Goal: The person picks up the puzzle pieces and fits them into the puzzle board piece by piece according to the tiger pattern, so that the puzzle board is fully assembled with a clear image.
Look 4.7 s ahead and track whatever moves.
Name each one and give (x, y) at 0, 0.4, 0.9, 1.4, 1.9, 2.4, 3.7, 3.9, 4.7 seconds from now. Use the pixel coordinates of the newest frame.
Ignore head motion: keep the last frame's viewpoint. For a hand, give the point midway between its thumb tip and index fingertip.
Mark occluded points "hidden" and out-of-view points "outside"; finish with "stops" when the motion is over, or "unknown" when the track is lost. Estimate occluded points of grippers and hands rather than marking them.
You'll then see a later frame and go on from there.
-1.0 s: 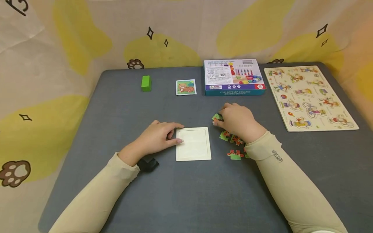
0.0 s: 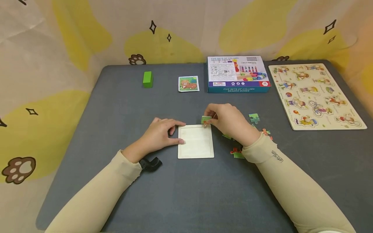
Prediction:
green corner puzzle piece with tiger ear: (206, 120) (202, 135) (202, 136) (195, 133) (192, 132) (185, 131) stops
right hand: (204, 122) (201, 134) (204, 145) (199, 141) (195, 140) (186, 141) (234, 123) (234, 122) (231, 121)

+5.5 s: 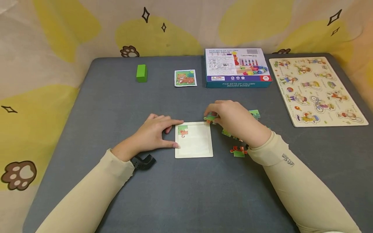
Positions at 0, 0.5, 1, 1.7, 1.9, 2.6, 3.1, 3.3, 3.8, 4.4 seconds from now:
green edge puzzle piece with two tabs: (210, 118) (196, 130) (192, 131) (190, 130) (190, 129) (189, 129) (192, 129) stops
right hand: (208, 121) (196, 129) (193, 132) (192, 130) (192, 131) (191, 133) (224, 121) (232, 118) (247, 114) (252, 115)

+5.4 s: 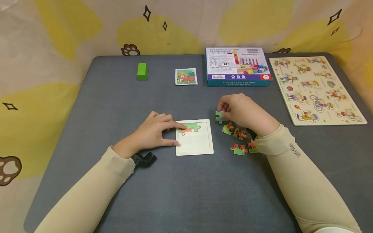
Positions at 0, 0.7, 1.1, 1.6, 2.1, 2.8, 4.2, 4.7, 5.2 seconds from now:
dark green corner puzzle piece: (221, 116) (206, 128) (203, 127) stops
light green corner puzzle piece with tiger paws: (228, 129) hidden hidden hidden hidden (226, 129) (207, 135) stops
right hand: (219, 115) (206, 125) (202, 126) (201, 130) (211, 125) (227, 131) (203, 134) stops

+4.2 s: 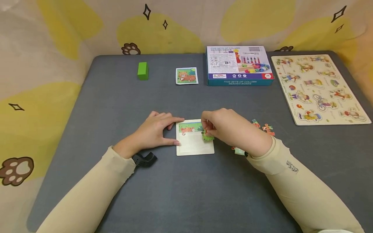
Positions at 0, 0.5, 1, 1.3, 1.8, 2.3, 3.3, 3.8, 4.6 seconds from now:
light green corner puzzle piece with tiger paws: (207, 135) (208, 136) (207, 137) (204, 138) (200, 141) (199, 141) (195, 145) (194, 145) (183, 147)
right hand: (204, 134) (204, 135) (203, 136) (200, 135) (197, 139) (197, 139) (195, 142) (198, 150) (187, 159)

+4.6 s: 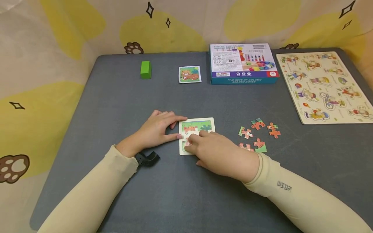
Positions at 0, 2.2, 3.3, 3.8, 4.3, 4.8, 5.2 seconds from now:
orange and green puzzle piece with tiger face: (245, 133) (236, 132) (205, 127) (192, 133) (187, 135) stops
right hand: (190, 158) (233, 136) (205, 127) (195, 132) (189, 135) (186, 137) (189, 138)

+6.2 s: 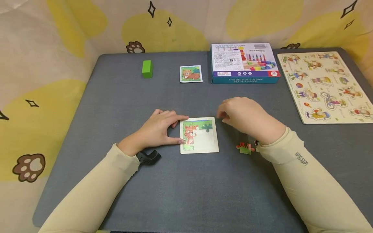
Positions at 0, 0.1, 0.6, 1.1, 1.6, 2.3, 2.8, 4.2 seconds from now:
orange and teal edge puzzle piece: hidden hidden (258, 124) (257, 124) (248, 122) (231, 128) (219, 129) (207, 133)
right hand: (219, 122) (229, 122) (255, 121) (255, 123) (245, 122) (228, 127) (215, 127) (216, 137)

